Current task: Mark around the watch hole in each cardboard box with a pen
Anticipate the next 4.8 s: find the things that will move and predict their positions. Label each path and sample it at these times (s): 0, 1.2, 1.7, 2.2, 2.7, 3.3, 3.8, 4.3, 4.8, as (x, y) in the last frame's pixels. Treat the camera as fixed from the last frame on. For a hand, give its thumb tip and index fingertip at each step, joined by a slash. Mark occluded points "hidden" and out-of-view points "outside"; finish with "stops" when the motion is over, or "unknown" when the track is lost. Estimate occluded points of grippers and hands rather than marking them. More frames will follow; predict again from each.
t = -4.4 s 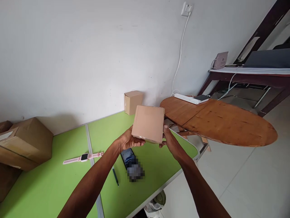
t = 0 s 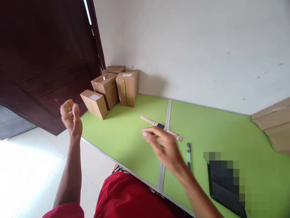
flat cardboard box with black print: (94, 104) (170, 158) (221, 179) (179, 149) (183, 146) (167, 174) (161, 188) (169, 186) (167, 185)
pen with black grip: (189, 156) (189, 156) (189, 156) (189, 156) (189, 156) (189, 156) (189, 156) (190, 156) (225, 197)
left hand: (77, 104)/(73, 101) (136, 140)/(140, 123) (168, 154)/(165, 116) (154, 124)/(155, 121) (148, 123)/(153, 116) (159, 148)/(149, 128) (146, 152)/(142, 137) (155, 167)/(145, 138) (156, 172)/(149, 139)

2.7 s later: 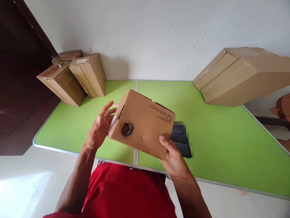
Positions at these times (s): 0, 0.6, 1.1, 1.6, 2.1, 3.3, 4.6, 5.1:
flat cardboard box with black print: (143, 124) (132, 156) (131, 169) (136, 165) (134, 166) (136, 166) (130, 162) (131, 162)
pen with black grip: (155, 123) (155, 123) (155, 123) (155, 128) (170, 159) (178, 148) (157, 135) (157, 135)
black smartphone: (181, 140) (181, 140) (181, 140) (181, 140) (181, 140) (181, 140) (177, 136) (196, 141)
left hand: (102, 114)/(115, 103) (125, 133)/(117, 116) (117, 141)/(113, 127) (125, 151)/(116, 126) (127, 156)/(119, 127) (126, 154)/(119, 127) (117, 144)/(112, 126) (118, 144)/(112, 127)
right hand: (158, 134)/(154, 133) (157, 145)/(165, 131) (132, 139)/(138, 127) (155, 134)/(157, 139) (139, 147)/(136, 145) (149, 141)/(148, 146) (170, 143)/(184, 143) (189, 143)/(184, 137)

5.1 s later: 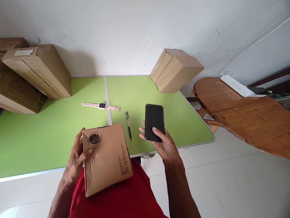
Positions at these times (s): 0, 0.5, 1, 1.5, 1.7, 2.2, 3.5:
flat cardboard box with black print: (107, 159) (120, 139) (108, 150) (96, 160) (104, 158) (110, 156) (162, 94)
black smartphone: (155, 123) (103, 163) (107, 159) (112, 155) (127, 146) (147, 127) (149, 126)
right hand: (150, 126)/(147, 122) (116, 146)/(95, 170) (116, 144)/(97, 159) (123, 143)/(104, 159) (140, 134)/(119, 144) (147, 118)/(147, 128) (174, 109)/(179, 96)

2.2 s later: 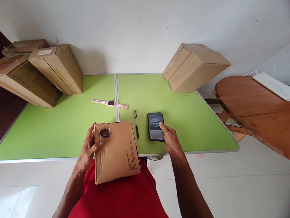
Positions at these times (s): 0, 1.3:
flat cardboard box with black print: (116, 151) (176, 93)
left hand: (102, 140)/(96, 123) (178, 95)/(167, 76)
right hand: (157, 118)/(157, 128) (189, 110)/(197, 96)

